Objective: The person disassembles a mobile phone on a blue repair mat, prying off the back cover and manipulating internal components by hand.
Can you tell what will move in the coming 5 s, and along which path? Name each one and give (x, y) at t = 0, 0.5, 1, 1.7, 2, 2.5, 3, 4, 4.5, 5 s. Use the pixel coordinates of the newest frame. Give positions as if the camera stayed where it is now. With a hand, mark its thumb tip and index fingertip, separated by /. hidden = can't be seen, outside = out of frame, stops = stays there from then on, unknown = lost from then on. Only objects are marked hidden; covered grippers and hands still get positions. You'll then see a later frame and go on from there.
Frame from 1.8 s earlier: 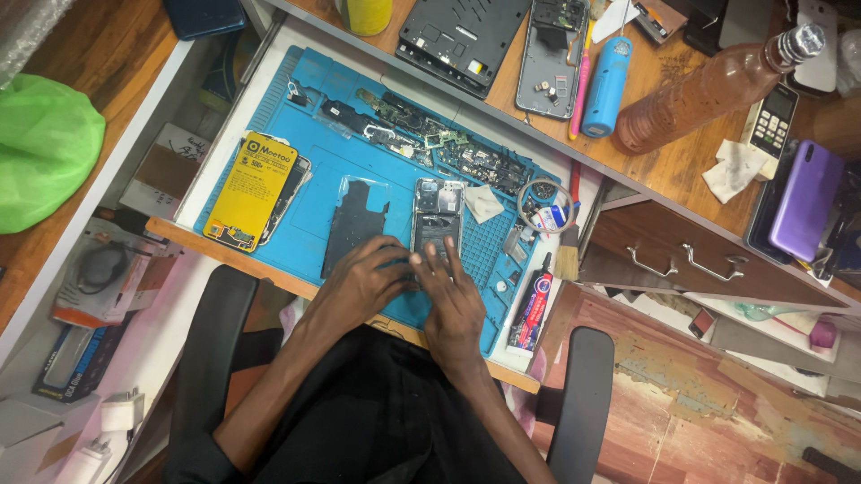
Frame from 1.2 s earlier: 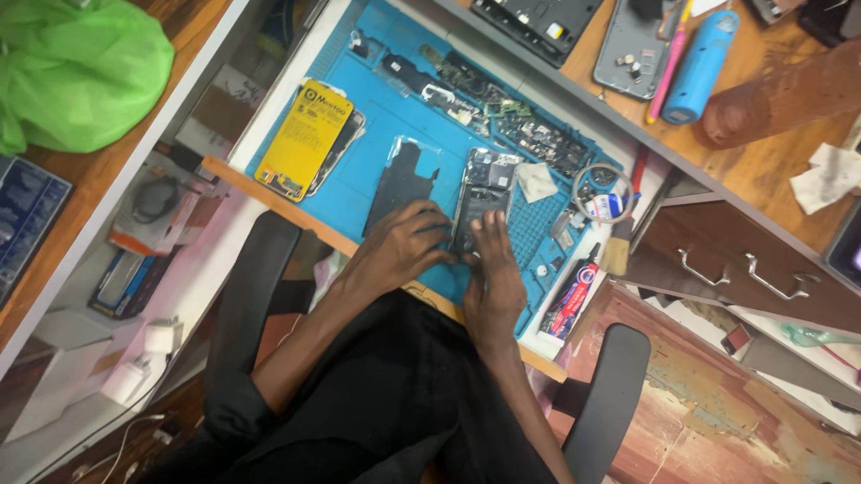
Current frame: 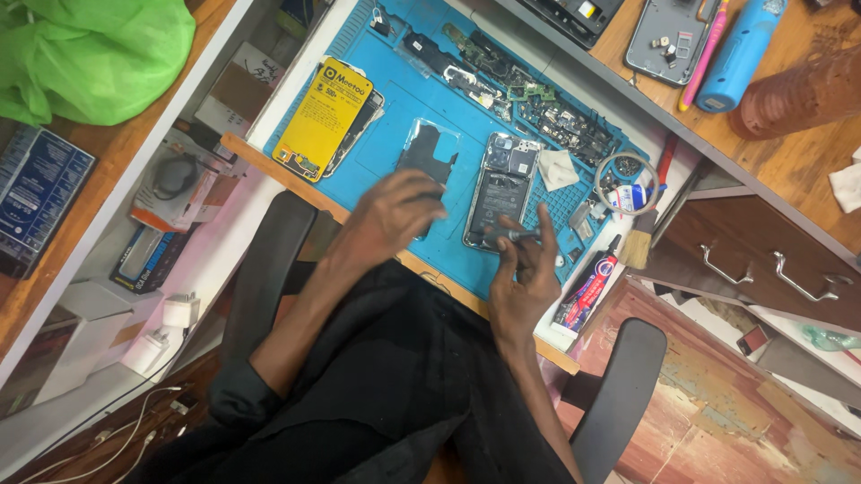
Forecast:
small precision screwdriver: (517, 239) (499, 233) (494, 247) hidden hidden hidden (520, 240) (497, 235) (492, 232) hidden
left hand: (436, 218)/(440, 210) (414, 202)/(416, 192) (423, 214)/(421, 200) (461, 255)/(467, 235) (462, 254)/(466, 235) (462, 251)/(464, 234) (456, 232)/(455, 222) (463, 252)/(461, 236) stops
right hand: (504, 239)/(544, 206) (494, 240)/(522, 205) (460, 253)/(474, 232) (484, 248)/(484, 224) (482, 250)/(481, 226) (499, 256)/(485, 222) (510, 243)/(562, 216) (490, 240)/(532, 204) (486, 243)/(515, 208) (513, 259)/(498, 220)

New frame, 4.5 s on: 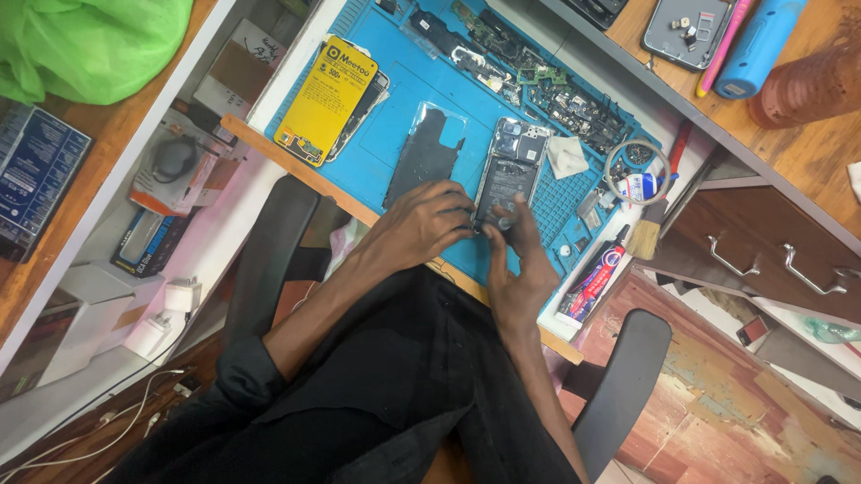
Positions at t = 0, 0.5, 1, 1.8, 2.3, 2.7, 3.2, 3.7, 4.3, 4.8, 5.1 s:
small precision screwdriver: (499, 218) hidden hidden (507, 221) (533, 226) hidden hidden hidden hidden (525, 228) (545, 226)
left hand: (467, 237)/(465, 223) (469, 237)/(465, 223) (469, 236)/(467, 222) (474, 236)/(472, 220) (475, 230)/(473, 221) (473, 231)/(480, 211) (483, 241)/(495, 216) (485, 242)/(494, 220) (492, 241)/(498, 214) (494, 239)/(494, 224) (472, 225)/(475, 216)
right hand: (492, 229)/(523, 194) (520, 247)/(506, 206) (515, 246)/(498, 209) (503, 228)/(546, 193) (524, 233)/(572, 199) (492, 235)/(499, 214) (524, 246)/(509, 214) (507, 242)/(516, 215) (518, 242)/(531, 211) (524, 236)/(567, 205) (539, 231)/(587, 202)

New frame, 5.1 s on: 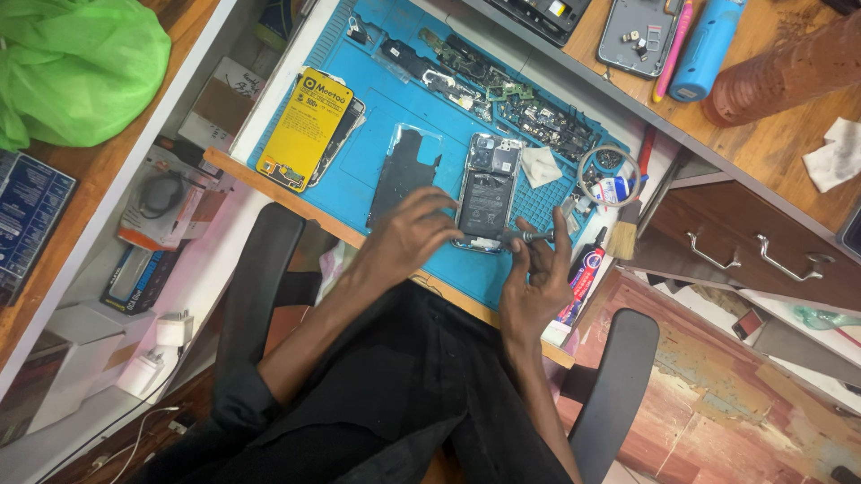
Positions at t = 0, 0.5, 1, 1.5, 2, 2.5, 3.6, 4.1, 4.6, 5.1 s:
small precision screwdriver: (523, 237) (503, 236) (499, 242) hidden hidden hidden hidden (500, 241) (560, 226) (550, 226)
left hand: (454, 241)/(456, 231) (405, 210)/(391, 201) (417, 215)/(406, 206) (470, 258)/(477, 231) (469, 260)/(476, 233) (470, 261)/(471, 234) (471, 262)/(473, 235) (473, 255)/(474, 236) (430, 219)/(426, 207) (411, 208)/(403, 196)
right hand: (518, 241)/(560, 211) (509, 243)/(527, 209) (486, 243)/(509, 220) (486, 251)/(482, 229) (512, 265)/(492, 225) (515, 259)/(504, 221) (512, 252)/(509, 220) (502, 246)/(538, 214) (548, 227)/(571, 203) (535, 210)/(558, 190)

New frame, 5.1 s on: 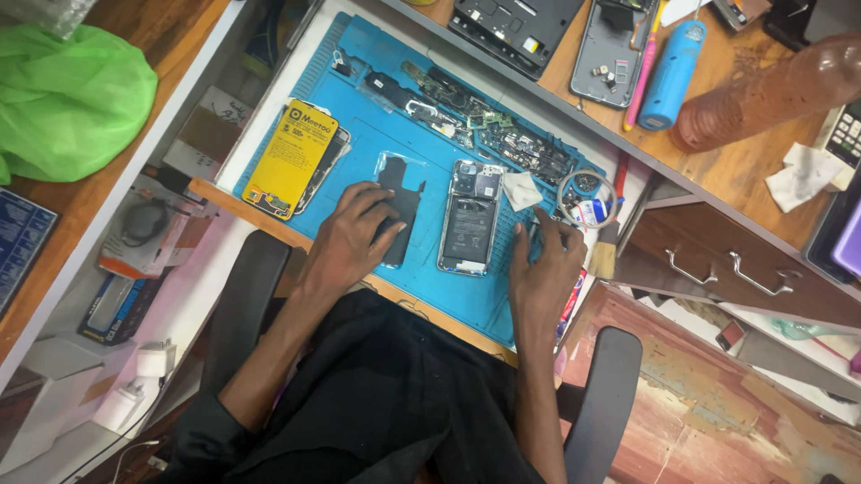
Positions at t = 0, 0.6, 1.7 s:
opened smartphone with exposed battery: (471, 216) (473, 217) (381, 230)
left hand: (399, 227)/(390, 216) (461, 274)/(464, 230) (377, 234)/(378, 189)
right hand: (519, 227)/(540, 208) (475, 231)/(498, 218) (494, 221)/(508, 204)

